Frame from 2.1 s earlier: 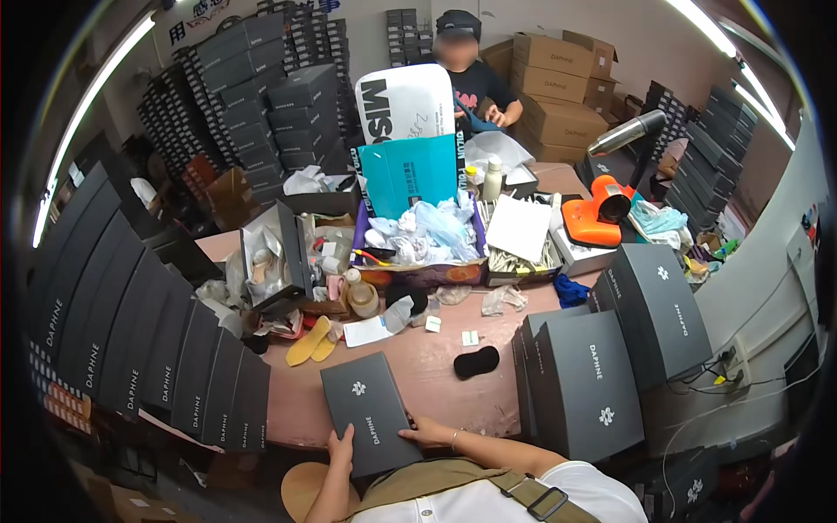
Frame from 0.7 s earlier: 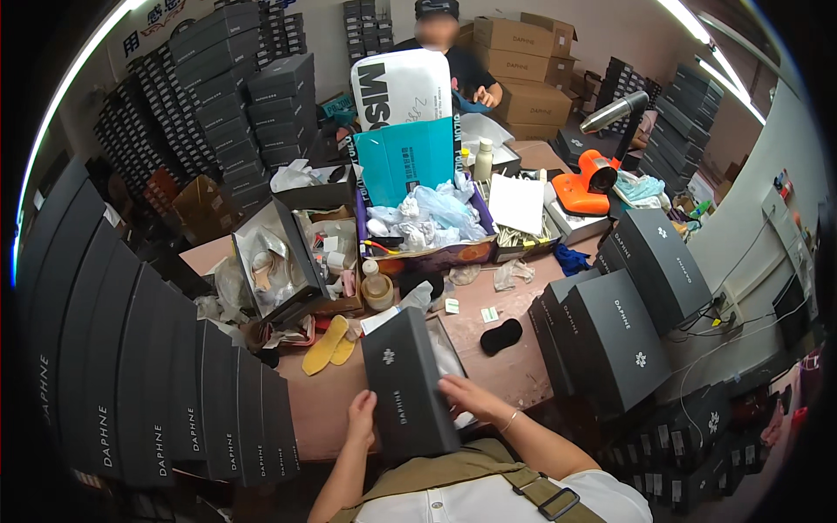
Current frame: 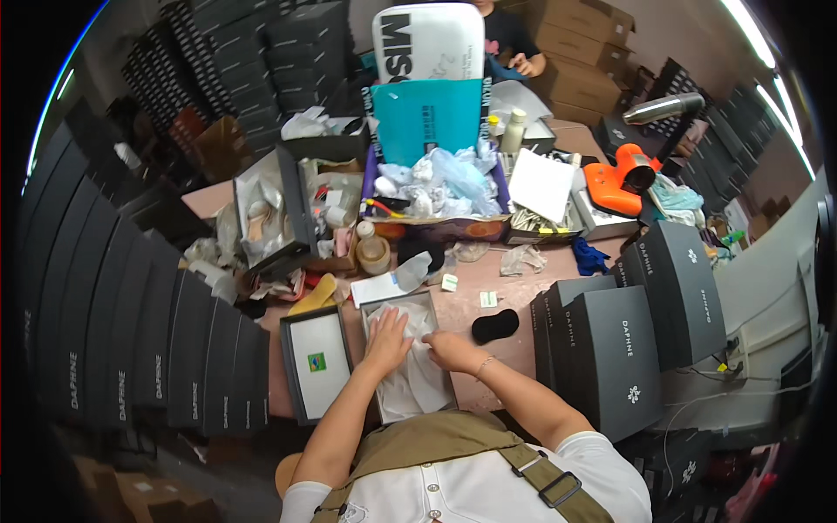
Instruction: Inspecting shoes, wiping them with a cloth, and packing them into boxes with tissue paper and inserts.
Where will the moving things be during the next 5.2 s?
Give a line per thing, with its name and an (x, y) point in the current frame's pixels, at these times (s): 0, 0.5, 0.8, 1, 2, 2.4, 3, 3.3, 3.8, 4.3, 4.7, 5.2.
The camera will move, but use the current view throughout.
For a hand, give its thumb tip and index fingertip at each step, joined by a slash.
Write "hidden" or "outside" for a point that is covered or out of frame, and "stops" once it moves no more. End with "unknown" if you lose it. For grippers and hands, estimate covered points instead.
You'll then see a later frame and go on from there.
pink glittery high-heeled shoe: hidden hidden (421, 319) (391, 315) (405, 358) (396, 342) (392, 330) (385, 369) (384, 372) (386, 368) (378, 379) (386, 382)
white tissue shoe bag: (416, 360) (412, 351) (419, 313) (384, 304) (394, 356) (384, 338) (295, 322) stops
crumpled white tissue wad: hidden hidden hidden hidden hidden hidden (390, 316) (379, 349) (408, 295) stops
white oval shoe insert: hidden hidden hidden hidden hidden hidden hidden hidden (378, 359) (416, 318) stops
left hand: (411, 339)/(405, 317) (401, 369)/(400, 345) (405, 350)/(401, 337) (379, 344)/(403, 347) (349, 386)/(353, 368) (332, 348)/(338, 333) (346, 359)/(356, 351) (351, 350)/(393, 355) (348, 354)/(388, 355) (347, 358)/(376, 347) (339, 327)/(365, 328) (351, 328)/(373, 329)
right hand: (430, 352)/(425, 341) (416, 325)/(420, 319) (438, 300)/(432, 303) (417, 315)/(411, 307) (452, 333)/(447, 320) (461, 325)/(446, 315) (423, 365)/(438, 350) (386, 364)/(382, 344) (380, 365)/(381, 359) (364, 368)/(370, 355) (345, 370)/(356, 360) (387, 381)/(379, 382)

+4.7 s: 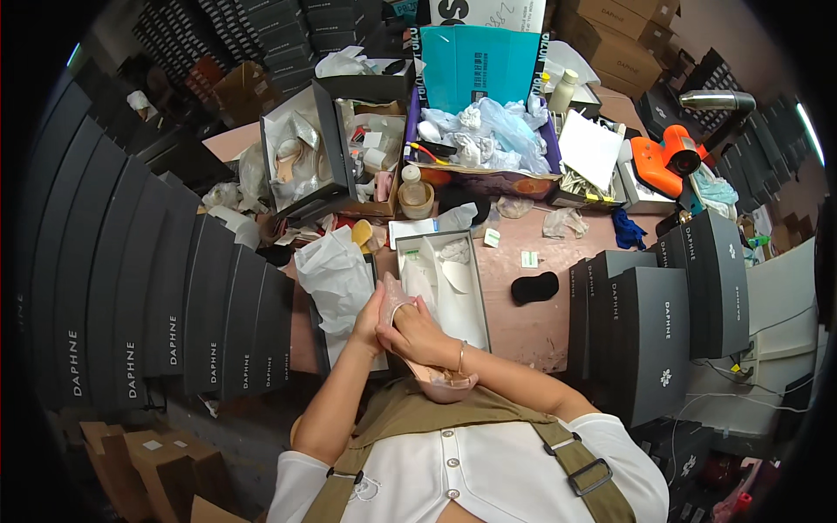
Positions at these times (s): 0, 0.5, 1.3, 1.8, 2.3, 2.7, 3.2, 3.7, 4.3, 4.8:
pink glittery high-heeled shoe: (416, 340) (424, 344) (434, 315) (417, 316) (427, 316) (430, 329) (376, 303) (357, 297) stops
white tissue shoe bag: (420, 275) (420, 275) (420, 275) (420, 275) (420, 275) (420, 275) (420, 275) (431, 297) (352, 309) (365, 304)
crumpled white tissue wad: (454, 251) (454, 251) (454, 251) (451, 253) (406, 297) (418, 308) (374, 276) hidden hidden hidden
white oval shoe insert: (458, 276) (458, 276) (430, 296) (413, 297) hidden hidden hidden hidden hidden hidden
left hand: (377, 281)/(403, 283) (389, 283)/(411, 285) (398, 302)/(433, 299) (412, 308)/(430, 309) (407, 307)/(433, 307) (424, 328)/(432, 318) (367, 295)/(387, 292) (410, 308)/(389, 284) (287, 297)/(305, 277) (315, 302)/(333, 285)
right hand: (382, 329)/(392, 318) (429, 344)/(417, 343) (428, 312)/(438, 308) (448, 264)/(448, 255) (427, 320)/(411, 298) (423, 306)/(421, 286) (423, 317)/(416, 310) (432, 329)/(445, 324) (443, 310)/(433, 316) (431, 325)/(432, 320)

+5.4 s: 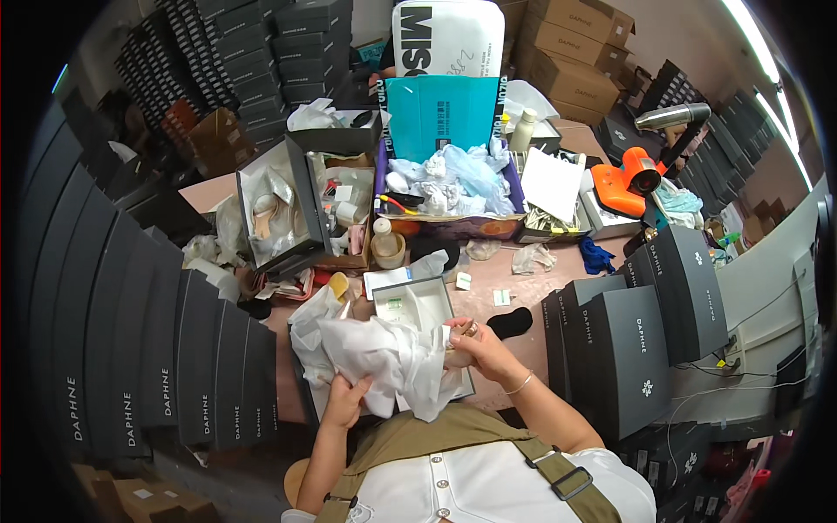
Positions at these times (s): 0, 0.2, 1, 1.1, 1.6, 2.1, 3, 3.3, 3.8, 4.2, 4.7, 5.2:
pink glittery high-heeled shoe: (412, 356) (451, 352) (400, 365) (382, 358) (400, 368) (410, 356) (421, 393) (418, 388) (419, 378) (395, 364) (400, 374) (406, 373)
white tissue shoe bag: (386, 362) (356, 339) (425, 308) stops
crumpled white tissue wad: hidden hidden (396, 346) (416, 316) (412, 324) stops
white oval shoe insert: hidden hidden hidden (372, 344) (384, 345) (419, 329) (419, 329) (419, 329) (424, 327) (390, 364) (388, 361) (392, 351)
left hand: (365, 372)/(364, 354) (286, 334)/(286, 324) (366, 351)/(400, 344) (355, 352)/(391, 349) (364, 358)/(395, 352) (374, 354)/(399, 343) (381, 333)/(387, 323) (371, 333)/(379, 325) (379, 353)/(408, 346) (364, 348)/(393, 349) (371, 354)/(396, 353) (382, 352)/(403, 351)
right hand: (451, 339)/(445, 329) (498, 332)/(496, 325) (413, 359)/(411, 341) (423, 338)/(424, 324) (403, 364)/(404, 358) (382, 361)/(381, 348) (421, 403)/(402, 389) (389, 389)/(392, 386) (437, 332)/(435, 318) (411, 370)/(412, 366) (410, 380)/(405, 364) (404, 369)/(411, 366)

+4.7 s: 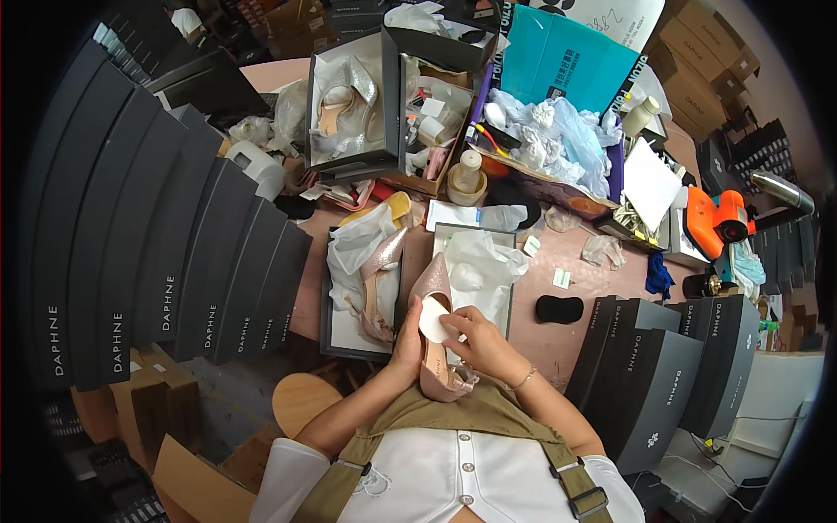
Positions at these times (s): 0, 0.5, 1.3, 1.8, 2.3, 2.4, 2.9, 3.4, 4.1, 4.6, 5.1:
pink glittery high-heeled shoe: (377, 284) (377, 284) (377, 284) (377, 284) (377, 284) (377, 284) (377, 284) (385, 278) (400, 270) (427, 293) (433, 291)
pink glittery high-heeled shoe: (437, 329) (443, 327) (454, 324) (489, 340) (483, 331) (484, 328) (473, 313) (457, 311) (496, 288) (484, 303) (494, 273)
crumpled white tissue wad: (467, 277) (467, 277) (445, 307) (462, 309) (444, 301) (447, 299) (448, 284) (460, 291) hidden hidden hidden
left hand: (413, 298)/(440, 304) (425, 299)/(447, 302) (421, 295)/(443, 294) (444, 304)/(470, 319) (442, 318)/(461, 325) (443, 319)/(462, 327) (411, 326)/(415, 323) (357, 306)/(375, 294) (398, 285)/(405, 275) (419, 291)/(431, 284) (432, 287)/(435, 290)
right hand: (446, 341)/(447, 321) (443, 324)/(451, 323) (448, 324)/(453, 297) (460, 326)/(483, 265) (449, 307)/(453, 273) (453, 306)/(456, 279) (452, 291)/(459, 265) (473, 331)/(462, 314) (490, 298)/(480, 296) (483, 304)/(468, 316) (551, 309)/(561, 280)

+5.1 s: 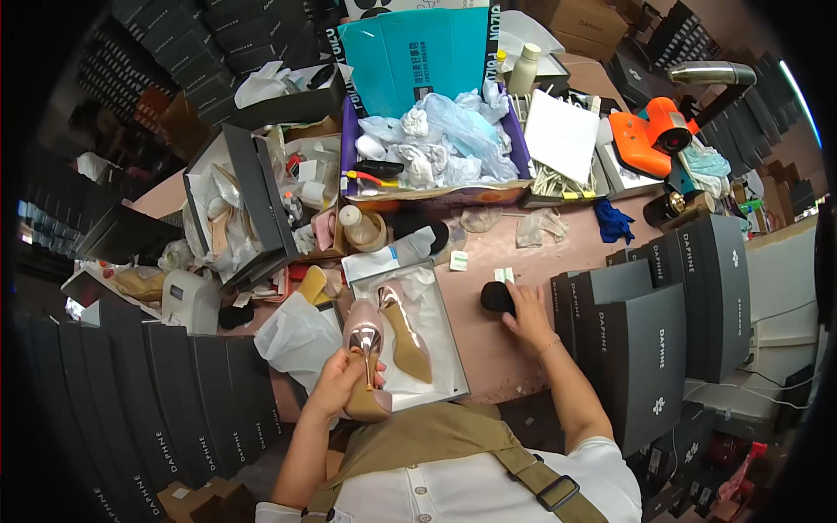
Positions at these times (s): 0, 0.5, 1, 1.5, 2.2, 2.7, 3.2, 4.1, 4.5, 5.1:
pink glittery high-heeled shoe: (365, 358) (377, 339) (360, 380) (357, 354) (366, 348) (371, 344) (375, 364) (347, 386) (322, 374) (373, 393)
black peanut-shaped sponge: (500, 298) (432, 224) (390, 269) (406, 244) (419, 252) (427, 238) (407, 306) (341, 362) (457, 326) (485, 329)
left hand: (362, 356)/(369, 354) (382, 346)/(384, 338) (363, 370)/(364, 369) (365, 360)/(366, 353) (373, 356)/(375, 351) (380, 353)/(384, 348) (388, 367)/(387, 358) (311, 362)/(333, 347) (278, 362)/(300, 355) (365, 407)/(349, 381)
right hand: (506, 310)/(504, 278) (433, 236)/(433, 212) (403, 292)/(397, 266) (425, 239)/(424, 215) (421, 273)/(429, 246) (423, 236)/(423, 216) (419, 335)/(393, 322) (351, 389)/(332, 373) (455, 347)/(442, 331) (399, 376)/(394, 372)

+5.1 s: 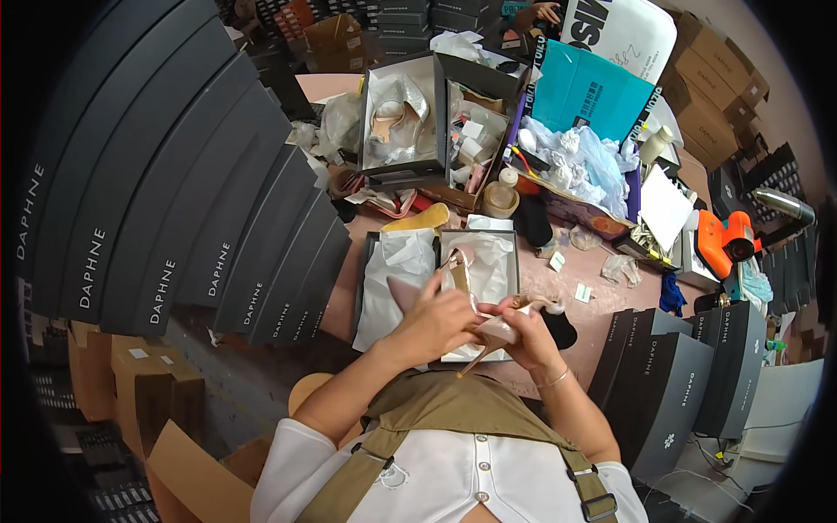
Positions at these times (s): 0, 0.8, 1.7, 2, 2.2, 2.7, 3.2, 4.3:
pink glittery high-heeled shoe: (473, 318) (468, 309) (444, 280) (456, 275) (461, 279) (503, 297) (500, 310) (516, 318)
white tissue shoe bag: (390, 281) (390, 281) (390, 281) (390, 281) (390, 281) (390, 281) (405, 261) (501, 270)
left hand: (461, 326)/(464, 294) (412, 262)/(423, 248) (447, 287)/(467, 288) (469, 307)/(483, 306) (476, 313)/(489, 310) (498, 338)/(498, 321) (379, 229)/(376, 221) (507, 333)/(524, 315)
right hand: (508, 309)/(500, 307) (517, 322)/(490, 326) (486, 337)/(453, 353) (491, 337)/(467, 346) (490, 327)/(467, 339) (503, 383)/(475, 357) (507, 399)/(508, 320) (538, 351)/(508, 323)

